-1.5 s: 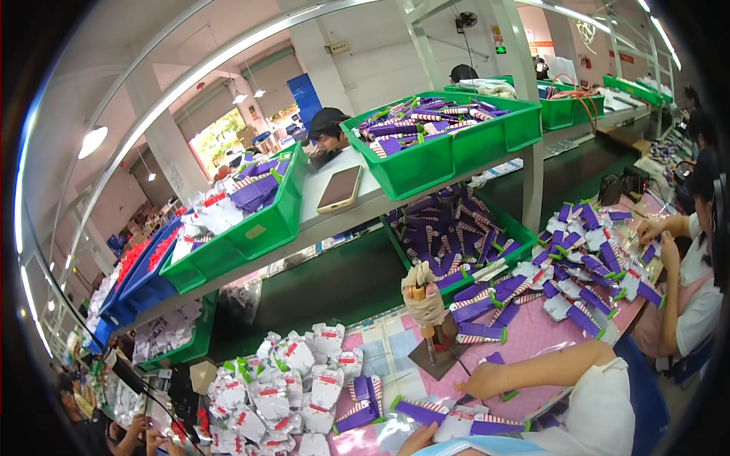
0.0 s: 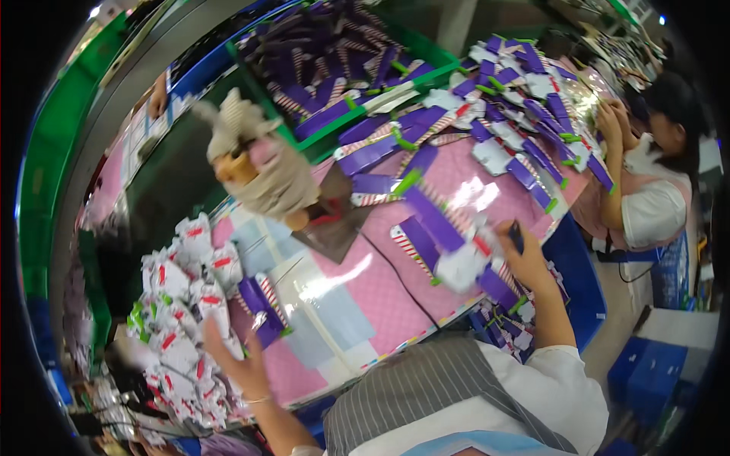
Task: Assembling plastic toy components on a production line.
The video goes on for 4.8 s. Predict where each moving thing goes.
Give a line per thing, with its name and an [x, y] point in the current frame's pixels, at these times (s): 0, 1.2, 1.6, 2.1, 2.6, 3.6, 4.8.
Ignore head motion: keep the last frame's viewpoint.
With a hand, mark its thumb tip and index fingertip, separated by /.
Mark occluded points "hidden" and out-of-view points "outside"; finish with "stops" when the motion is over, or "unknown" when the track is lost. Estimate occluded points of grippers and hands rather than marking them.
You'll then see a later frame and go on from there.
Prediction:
small dark-handled cutters: [516, 237] [441, 309] [423, 324] [410, 321] [398, 318] [368, 281] [359, 241]
white toy body with red bar: [217, 319] [337, 317] [342, 321] [349, 329] [348, 340] [328, 304] [308, 267]
purple striped toy wing: [417, 246] [427, 322] [404, 332] [396, 324] [394, 334] [383, 312] [369, 282]
left hand: [285, 330]/[245, 303] [380, 335]/[369, 321] [362, 338]/[344, 322] [348, 332]/[323, 302] [346, 343]/[326, 306] [349, 318]/[333, 301] [327, 279]/[315, 263]
right hand: [502, 237]/[498, 231] [430, 322]/[420, 309] [414, 335]/[400, 326] [400, 323]/[390, 319] [391, 329]/[386, 315] [390, 278]/[389, 269] [378, 238]/[369, 232]

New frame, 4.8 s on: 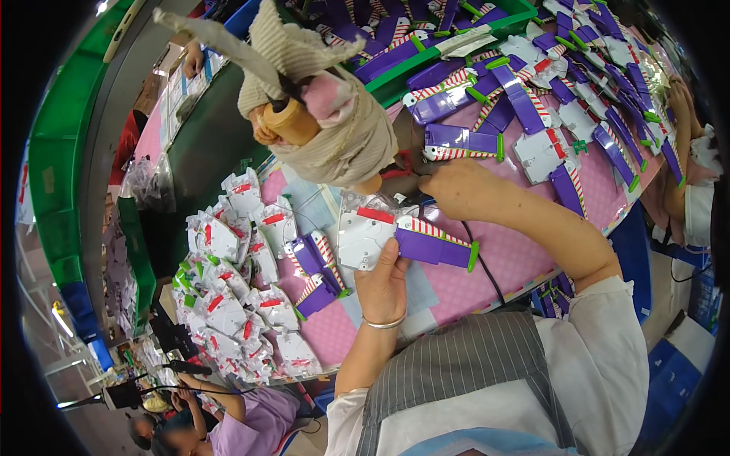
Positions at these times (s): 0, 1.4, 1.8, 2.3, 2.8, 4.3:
small dark-handled cutters: [424, 198] [451, 256] [467, 241] [495, 221] [521, 159] [488, 322]
white toy body with red bar: [368, 229] [416, 287] [413, 288] [413, 403] hidden hidden
purple striped toy wing: [435, 245] [470, 300] [457, 304] [390, 394] hidden hidden
purple striped toy wing: [462, 141] [462, 141] [462, 141] [462, 141] [462, 141] [451, 346]
left hand: [390, 243]/[376, 224] [428, 319]/[406, 283] [414, 316]/[389, 290] [402, 408]/[401, 403] [352, 390]/[343, 394] [435, 326]/[439, 318]
right hand: [445, 196]/[435, 189] [470, 249]/[466, 239] [478, 248]/[467, 233] [489, 221]/[472, 214] [517, 156]/[509, 140] [475, 327]/[457, 326]

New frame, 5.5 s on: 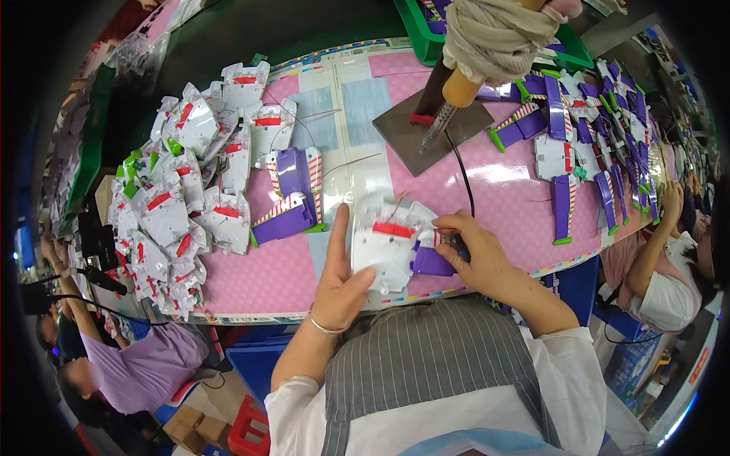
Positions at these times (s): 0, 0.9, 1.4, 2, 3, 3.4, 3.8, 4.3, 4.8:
small dark-handled cutters: [454, 243] [437, 198] [426, 213] [422, 189] [422, 159] [422, 158] [431, 215] [481, 210] [494, 208]
white toy body with red bar: [388, 243] [361, 230] [365, 228] [366, 211] [353, 178] [352, 178] [377, 237] [341, 256] [348, 346]
purple striped toy wing: [433, 258] [421, 253] [427, 250] [425, 245] [441, 207] [439, 207] [448, 268] [375, 292] [333, 356]
left hand: [374, 264]/[357, 210] [385, 250]/[368, 223] [393, 248]/[379, 224] [393, 229]/[380, 201] [397, 186]/[387, 165] [396, 187]/[384, 163] [409, 262]/[398, 228] [324, 293]/[311, 274] [345, 362]/[339, 365]
right hand: [437, 250]/[439, 229] [456, 206]/[459, 193] [437, 226]/[443, 208] [438, 190]/[442, 183] [440, 169]/[440, 160] [439, 167]/[439, 158] [451, 215]/[450, 209] [477, 214]/[465, 203] [493, 209]/[480, 181]

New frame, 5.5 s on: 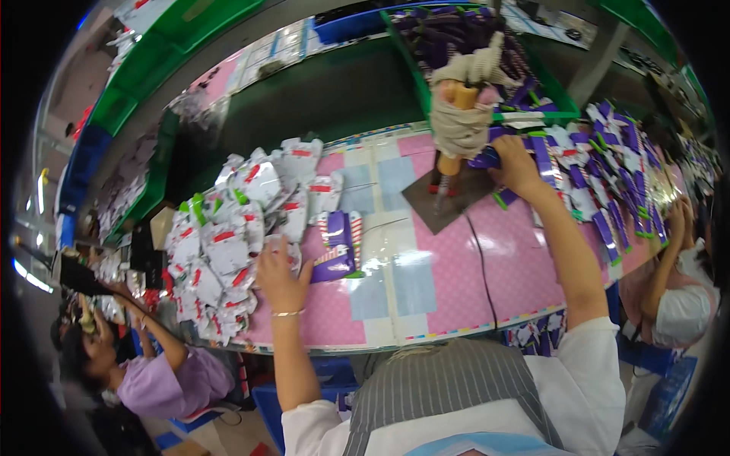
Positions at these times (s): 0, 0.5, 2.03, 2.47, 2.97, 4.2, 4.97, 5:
small dark-handled cutters: [493, 160] [561, 222] [472, 309] [474, 311] [468, 304] [446, 263] [445, 255] [444, 250]
white toy body with red bar: [279, 255] [368, 286] [411, 292] [417, 298] [415, 297] [401, 268] [401, 261] [401, 259]
purple striped toy wing: [487, 157] [535, 215] [456, 299] [455, 307] [450, 309] [446, 290] stops
left hand: [305, 261]/[283, 240] [385, 290]/[383, 274] [412, 301]/[398, 270] [414, 306]/[400, 272] [416, 304]/[403, 271] [418, 291]/[406, 270] [415, 282]/[403, 265] [416, 280]/[403, 264]
right hand: [495, 168]/[491, 143] [534, 228]/[544, 216] [467, 307]/[463, 298] [476, 311]/[465, 301] [469, 314]/[446, 290] [456, 273]/[464, 258] [463, 256]/[465, 247] [464, 251]/[465, 243]

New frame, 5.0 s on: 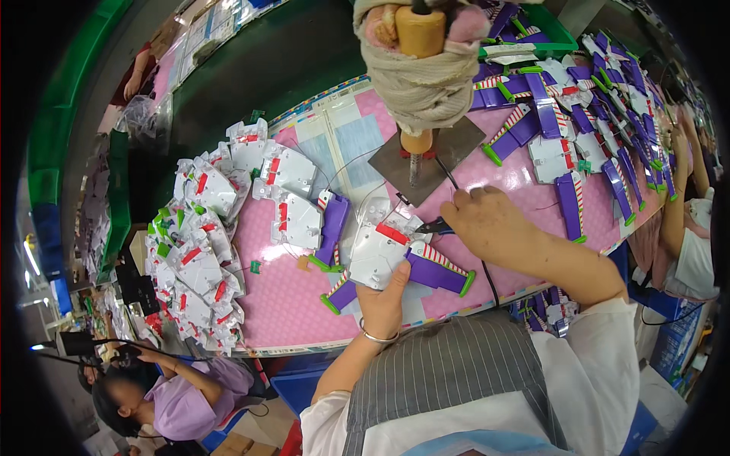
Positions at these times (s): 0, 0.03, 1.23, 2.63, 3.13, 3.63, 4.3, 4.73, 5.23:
small dark-handled cutters: [436, 227] [434, 222] [435, 185] [497, 226] [514, 204] [505, 228] [399, 278] [418, 271] [471, 263]
white toy body with red bar: [383, 245] [384, 242] [378, 204] [423, 278] [383, 385] hidden hidden hidden hidden
purple striped toy wing: [439, 269] [440, 267] [441, 230] [463, 302] [366, 371] hidden hidden hidden hidden
white toy body with red bar: [297, 220] [297, 220] [297, 220] [297, 220] [297, 220] [297, 220] [274, 211] [353, 313] [375, 299]
purple striped toy wing: [340, 294] [340, 294] [340, 294] [340, 294] [340, 294] [340, 294] [350, 287] [375, 283] [442, 329]
left hand: [405, 264]/[388, 245] [405, 262]/[388, 243] [406, 219]/[391, 198] [416, 303]/[404, 269] [384, 385]/[380, 384] [287, 366]/[271, 368] [285, 224]/[263, 204] [373, 336]/[369, 325] [433, 319]/[430, 287]
right hand: [458, 226]/[459, 216] [457, 220]/[458, 211] [449, 196]/[447, 181] [502, 224]/[489, 215] [511, 201]/[504, 197] [509, 220]/[502, 218] [389, 297]/[372, 266] [402, 277]/[392, 262] [457, 277]/[449, 267]

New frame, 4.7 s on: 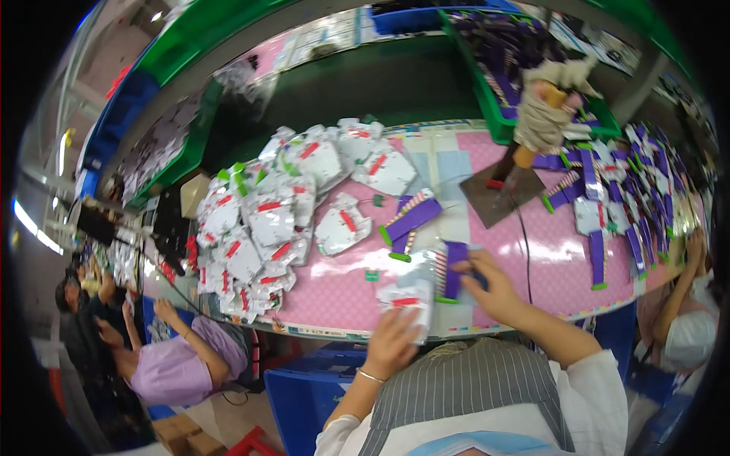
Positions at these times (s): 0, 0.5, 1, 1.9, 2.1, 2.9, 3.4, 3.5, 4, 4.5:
small dark-handled cutters: [478, 277] [520, 279] [538, 293] [518, 302] [515, 300] [513, 268] [495, 257] [496, 249] [495, 217] [492, 218]
white toy body with red bar: [406, 308] [438, 292] [438, 292] [462, 299] [461, 300] [455, 272] [455, 264] [459, 257] [458, 217] [457, 215]
purple striped toy wing: [451, 270] [502, 312] [519, 315] [494, 306] [497, 306] [499, 287] [500, 283] [499, 283] [502, 252] [501, 250]
left hand: [413, 338]/[420, 320] [485, 316]/[491, 284] [495, 301]/[497, 301] [456, 302]/[444, 269] [459, 297]/[448, 264] [470, 290]/[463, 274] [473, 283]/[461, 266] [472, 277]/[461, 258] [470, 236]/[464, 217] [469, 234]/[461, 215]
right hand: [463, 280]/[458, 266] [508, 287]/[500, 281] [528, 313]/[518, 303] [508, 304]/[505, 294] [500, 304]/[503, 292] [510, 280]/[515, 256] [512, 262]/[515, 253] [514, 249]/[514, 241] [506, 228]/[507, 217] [501, 230]/[504, 220]

